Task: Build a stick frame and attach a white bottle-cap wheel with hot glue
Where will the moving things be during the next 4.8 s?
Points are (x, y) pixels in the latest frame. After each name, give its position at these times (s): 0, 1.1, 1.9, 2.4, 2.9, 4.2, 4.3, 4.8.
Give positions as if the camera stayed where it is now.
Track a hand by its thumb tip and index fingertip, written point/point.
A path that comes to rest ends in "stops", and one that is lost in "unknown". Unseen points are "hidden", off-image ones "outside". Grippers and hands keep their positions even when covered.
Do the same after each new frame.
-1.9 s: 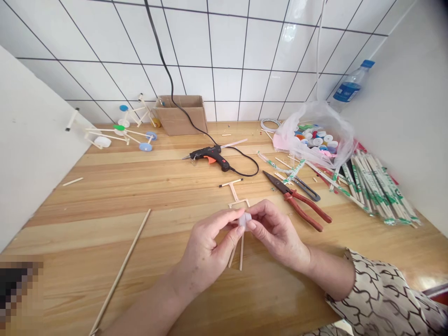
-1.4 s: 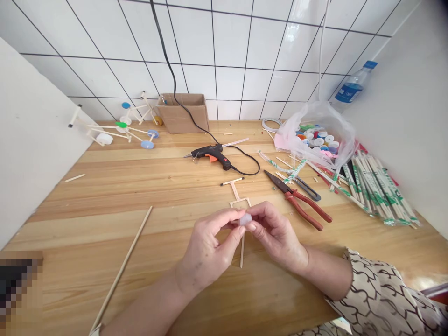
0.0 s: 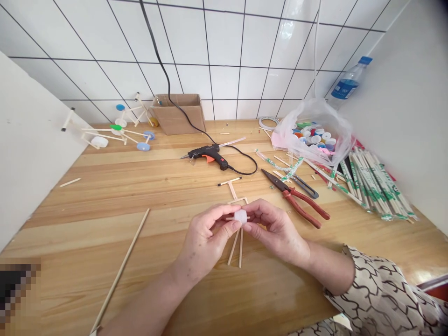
right hand: (243, 225)/(241, 217) (244, 227)/(241, 208) (242, 230)/(242, 218) (246, 221)/(241, 212) (245, 223)/(238, 214) (244, 226)/(236, 215) (245, 227)/(237, 216) (246, 227)/(240, 217)

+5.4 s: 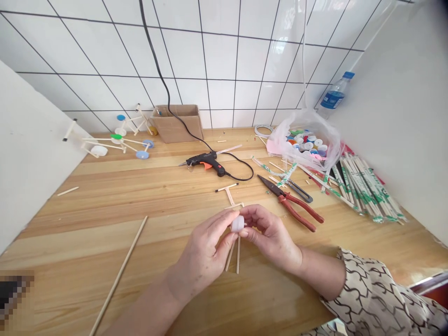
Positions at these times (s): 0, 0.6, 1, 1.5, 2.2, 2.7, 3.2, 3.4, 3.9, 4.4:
left hand: (233, 231)/(243, 215) (234, 231)/(241, 214) (236, 231)/(239, 209) (230, 221)/(233, 219) (229, 222)/(231, 230) (230, 223)/(229, 234) (232, 223)/(234, 227) (230, 222)/(233, 226) (229, 220)/(232, 226) (228, 219)/(231, 226)
right hand: (240, 231)/(238, 218) (239, 234)/(239, 217) (242, 227)/(239, 215) (245, 227)/(240, 213) (248, 219)/(247, 221) stops

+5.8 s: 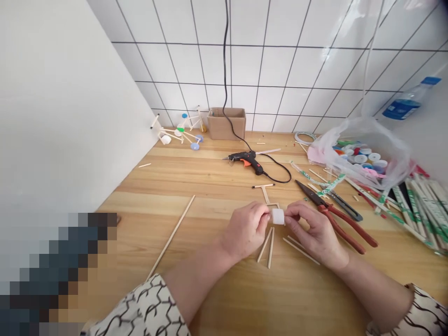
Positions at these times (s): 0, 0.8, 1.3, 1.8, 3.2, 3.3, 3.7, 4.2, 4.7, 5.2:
white bottle-cap wheel with axle: (278, 217) (273, 205) (271, 203) (273, 201) (283, 211) (287, 216) (283, 214) (281, 213) stops
wooden stick fork frame with T-handle: (268, 203) (268, 203) (268, 203) (266, 195) (267, 202) (276, 195) (290, 182) (291, 184) (290, 185) (288, 188)
left hand: (267, 216)/(270, 223) (262, 202)/(265, 209) (263, 203)/(262, 209) (265, 200)/(263, 210) (273, 208)/(272, 219) (275, 212)/(274, 223) (276, 210)/(273, 222) (275, 209)/(272, 220) stops
right hand: (288, 218)/(285, 222) (283, 206)/(281, 210) (287, 203)/(287, 209) (282, 209)/(285, 217) (287, 212)/(285, 214) (289, 206)/(289, 208) (296, 199)/(297, 204) (296, 201)/(297, 206) (294, 203)/(295, 209) (292, 205)/(292, 211)

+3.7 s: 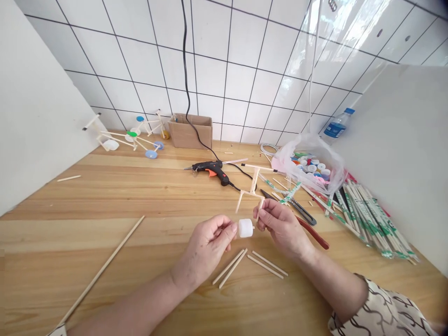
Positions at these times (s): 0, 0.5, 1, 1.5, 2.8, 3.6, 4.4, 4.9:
right hand: (257, 210)/(259, 214) (257, 212)/(259, 217) (255, 215)/(257, 221) (253, 218)/(255, 223) (253, 215)/(255, 220) (251, 217)/(254, 219) (247, 220)/(249, 224) (246, 222)/(250, 225)

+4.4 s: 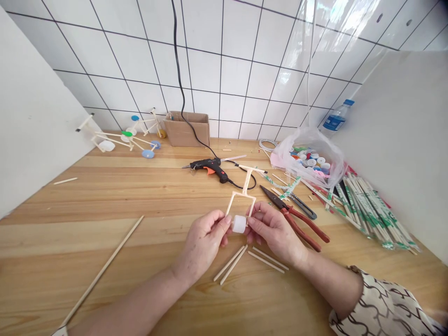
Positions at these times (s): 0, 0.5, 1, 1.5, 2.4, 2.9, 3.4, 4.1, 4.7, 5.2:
right hand: (246, 217)/(248, 220) (245, 219)/(250, 221) (246, 218)/(251, 220) (246, 217)/(251, 219) (246, 218)/(251, 220) (246, 222)/(248, 218) (244, 221)/(249, 222) (243, 222)/(248, 227) stops

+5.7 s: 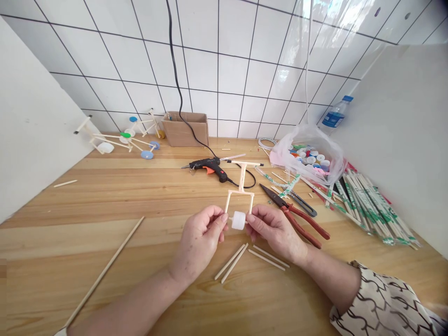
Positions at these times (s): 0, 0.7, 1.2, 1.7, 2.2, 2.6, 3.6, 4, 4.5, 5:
left hand: (230, 215)/(228, 225) (229, 214)/(229, 225) (240, 220)/(234, 214) (244, 230)/(240, 219) (243, 230)/(239, 219) (242, 231)/(239, 220) (234, 216)/(231, 217) (231, 215)/(229, 228) stops
right hand: (246, 215)/(249, 229) (245, 217)/(250, 228) (245, 219)/(249, 229) (245, 221)/(250, 231) (244, 222)/(249, 231) (244, 224)/(248, 233) (245, 220)/(251, 230) stops

